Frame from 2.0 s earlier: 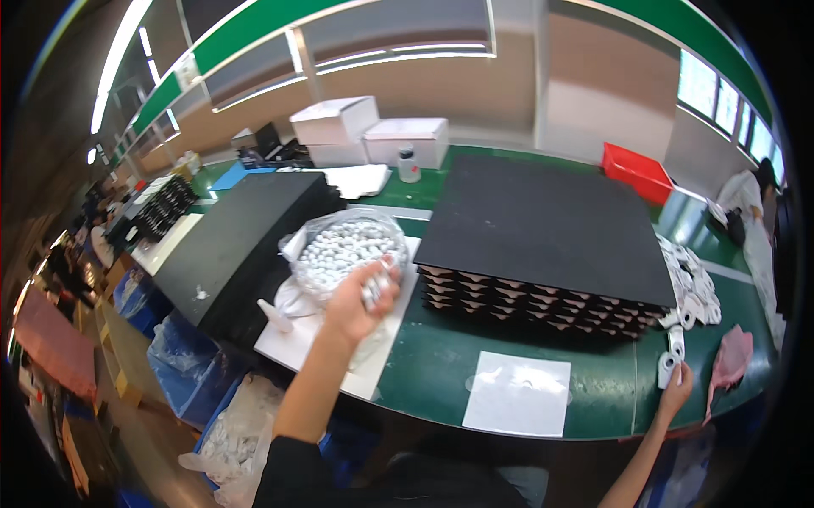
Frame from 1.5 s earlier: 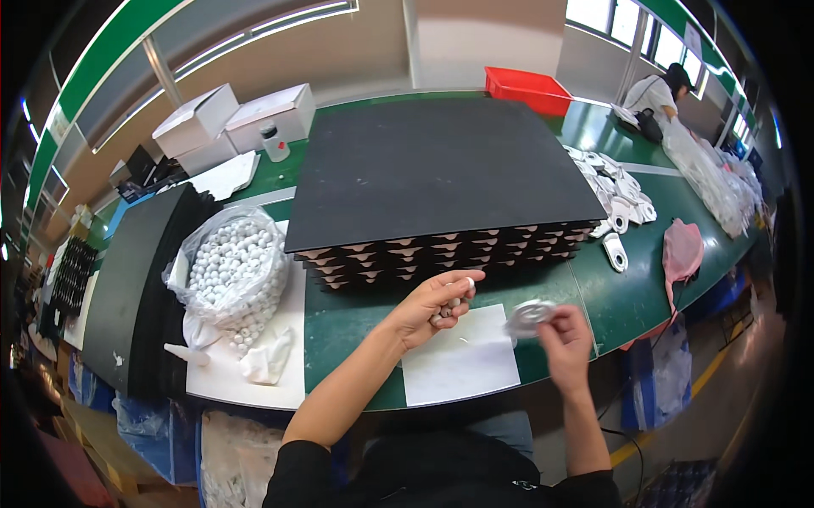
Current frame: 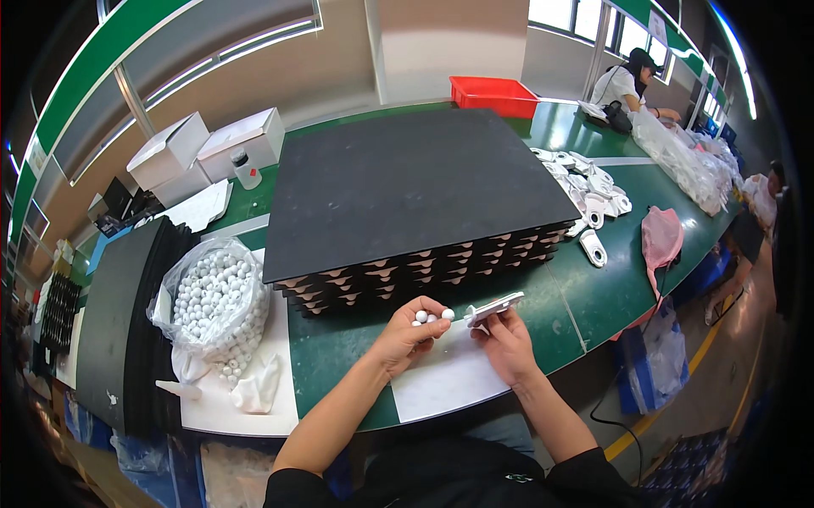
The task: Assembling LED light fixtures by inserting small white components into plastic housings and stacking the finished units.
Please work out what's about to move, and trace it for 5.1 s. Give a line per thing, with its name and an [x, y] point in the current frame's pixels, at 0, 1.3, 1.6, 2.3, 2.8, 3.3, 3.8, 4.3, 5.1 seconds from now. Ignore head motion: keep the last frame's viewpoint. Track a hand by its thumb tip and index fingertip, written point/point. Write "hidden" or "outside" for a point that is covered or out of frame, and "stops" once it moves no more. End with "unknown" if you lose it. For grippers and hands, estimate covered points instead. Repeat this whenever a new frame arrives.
handful of small white balls: [427, 317] hidden hidden hidden hidden hidden hidden [383, 318] [416, 331]
white plastic housing: [495, 309] [340, 222] [299, 198] [289, 199] stops
white plastic housing: [593, 248] [593, 248] [593, 248] [593, 248] [593, 248] [593, 248] [593, 248] [594, 253] [528, 310]
left hand: [450, 324]/[441, 314] [432, 291]/[429, 315] [424, 283]/[433, 306] [235, 267]/[240, 265] [256, 267]/[269, 292] [256, 265]/[271, 294] [246, 269]/[265, 283] [376, 279]/[395, 298] [427, 301]/[435, 309]
right hand: [493, 316]/[487, 306] [375, 221]/[374, 192] [306, 184]/[312, 174] [519, 146]/[525, 133] [551, 182]/[547, 195] [552, 183]/[547, 198] [558, 180]/[555, 196] [590, 275]/[597, 266] [549, 313]/[544, 307]

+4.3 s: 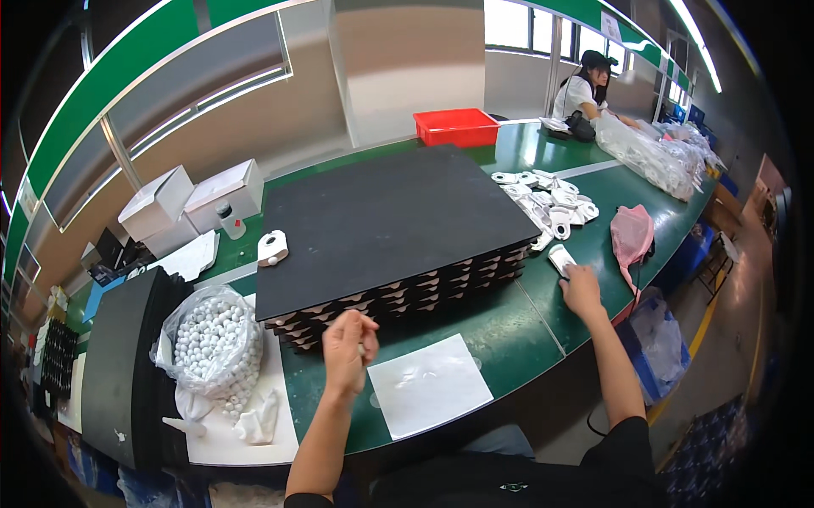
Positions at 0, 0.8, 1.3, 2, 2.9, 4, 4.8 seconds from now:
handful of small white balls: [362, 347] [396, 357] [400, 346] [400, 349] [411, 353] hidden [384, 350]
white plastic housing: [562, 262] [500, 325] [441, 366] [433, 377] [460, 333] [302, 235] [301, 234]
left hand: [352, 313]/[372, 329] [402, 328]/[412, 335] [407, 332]/[411, 325] [409, 334]/[414, 323] [436, 361]/[431, 347] [408, 331]/[414, 326] [385, 324]/[397, 327]
right hand: [562, 283]/[568, 274] [520, 324]/[515, 319] [455, 369]/[452, 362] [451, 376]/[447, 370] [463, 338]/[456, 332] [306, 221]/[309, 214] [341, 212]/[330, 185]

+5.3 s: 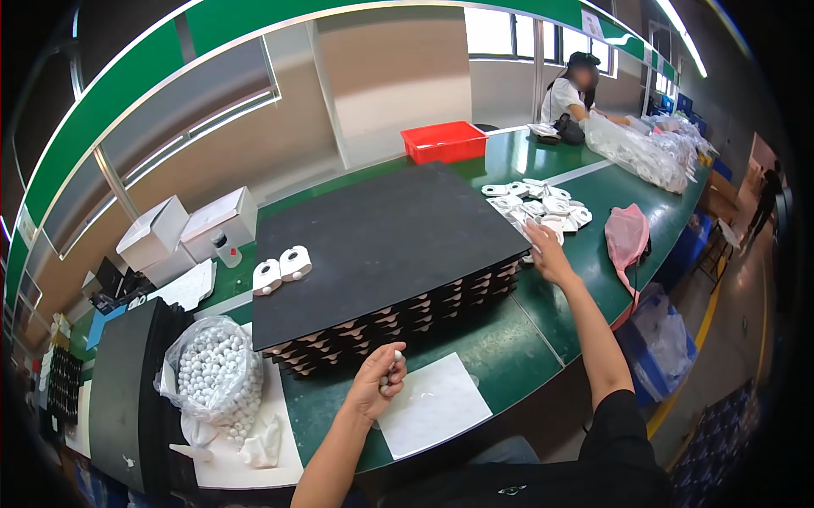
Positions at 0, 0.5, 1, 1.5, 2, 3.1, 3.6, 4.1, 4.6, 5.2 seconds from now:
white plastic housing: hidden [549, 264] [540, 293] [444, 378] [440, 386] [457, 350] [452, 351] [385, 331] [330, 248] [327, 251]
left hand: [390, 350]/[403, 347] [397, 356]/[400, 351] [402, 352]/[413, 348] [408, 358]/[411, 343] [404, 354]/[410, 345] [430, 372]/[428, 360] [434, 375]/[428, 363] [412, 361]/[402, 351] [384, 343]/[402, 343] [396, 349]/[403, 340]
right hand: [538, 250]/[528, 228] [548, 284]/[558, 280] [551, 301]/[553, 300] [462, 381]/[457, 376] [455, 389]/[454, 382] [463, 354]/[454, 348] [461, 355]/[453, 348] [408, 322]/[401, 311] [342, 230]/[344, 229] [550, 232]/[546, 222]

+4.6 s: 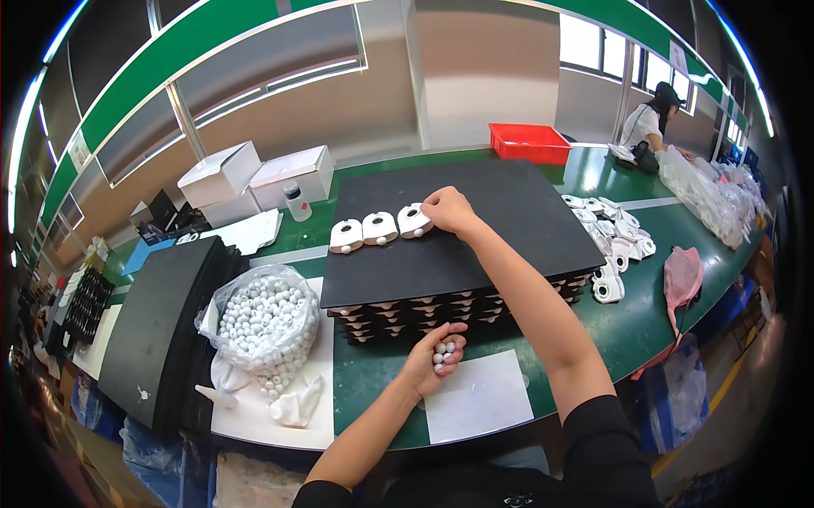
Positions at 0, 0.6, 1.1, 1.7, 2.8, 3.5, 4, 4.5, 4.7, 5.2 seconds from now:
handful of small white balls: [443, 356] [446, 358] [445, 358] [452, 352] [459, 346] [467, 358] [467, 361] [459, 360] [455, 359] [447, 358]
white plastic housing: [607, 290] [607, 290] [592, 342] [514, 367] [487, 381] [525, 348] [522, 351] [510, 353] [498, 347] [484, 221]
left hand: [448, 325]/[465, 329] [458, 333]/[466, 325] [448, 323]/[462, 337] [461, 335]/[465, 325] [470, 345]/[474, 331] [489, 362]/[488, 351] [489, 359]/[490, 359] [485, 366]/[477, 368] [482, 362]/[475, 363] [449, 321]/[467, 337]
right hand: [427, 205]/[428, 205] [619, 253]/[617, 242] [601, 349]/[603, 328] [528, 373]/[526, 367] [498, 385]/[497, 376] [522, 354]/[516, 346] [522, 356]/[518, 350] [513, 359]/[509, 352] [506, 351]/[503, 344] [494, 214]/[497, 205]

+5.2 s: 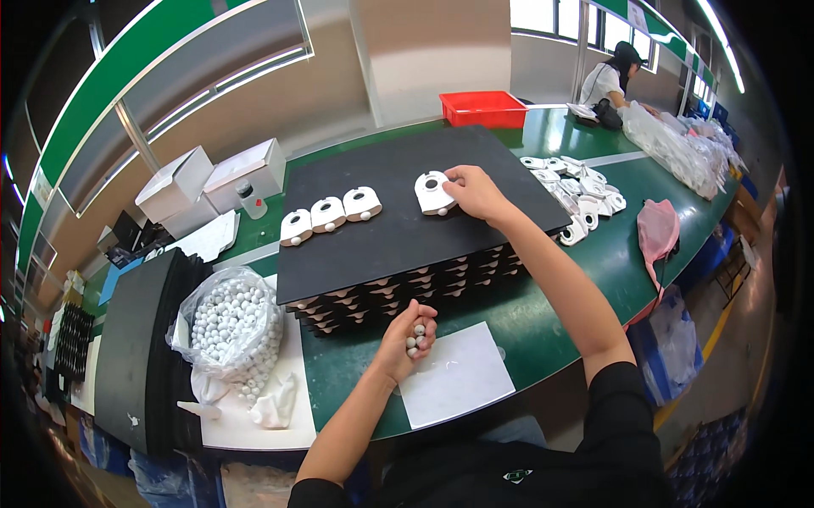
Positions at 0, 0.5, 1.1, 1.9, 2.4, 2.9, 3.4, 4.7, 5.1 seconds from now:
handful of small white balls: [416, 339] [422, 346] [423, 340] [425, 331] [426, 325] [428, 325] [440, 325] hidden [414, 343]
white plastic housing: [435, 193] [400, 194] stops
white plastic housing: [572, 231] [572, 231] [572, 234] [563, 303] [460, 356] [463, 360] [490, 330] [445, 209] [429, 187]
left hand: [412, 301]/[433, 315] [433, 328]/[439, 313] [435, 314]/[443, 321] [432, 313]/[437, 315] [430, 315]/[433, 311] [432, 318]/[435, 310] [447, 330]/[446, 315] [446, 330]/[442, 314] [422, 333]/[425, 311]
right hand: [447, 185]/[449, 175] [426, 176]/[422, 175] [584, 247]/[570, 234] [570, 312]/[572, 294] [477, 361]/[476, 355] [479, 361]/[478, 353] [490, 336]/[485, 331] [463, 210]/[460, 192] [447, 165]/[447, 160]

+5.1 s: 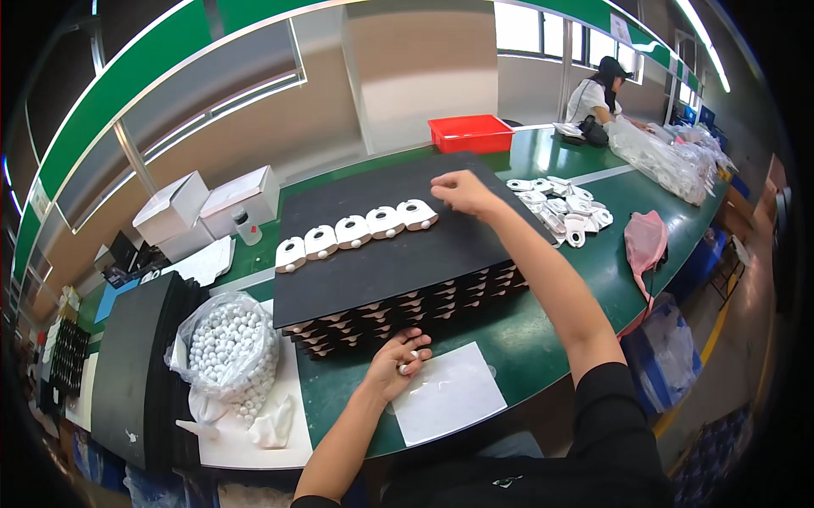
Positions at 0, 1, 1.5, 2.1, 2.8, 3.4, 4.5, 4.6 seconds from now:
handful of small white balls: [408, 363] [423, 345] [431, 341] [422, 348] [423, 348] [446, 353] hidden hidden
white plastic housing: hidden [557, 296] [556, 313] [455, 375] [451, 385] [480, 336] [466, 326] [469, 319]
left hand: [417, 354]/[419, 332] [420, 331]/[432, 339] [430, 340]/[432, 342] [428, 338]/[436, 331] [428, 337]/[437, 328] [452, 361]/[449, 344] [456, 368]/[440, 322] [454, 367]/[439, 322]
right hand: [439, 191]/[438, 186] [561, 304]/[558, 290] [566, 305]/[550, 301] [469, 378]/[468, 371] [468, 383]/[465, 374] [483, 342]/[477, 333] [477, 335]/[468, 324] [478, 330]/[469, 322]

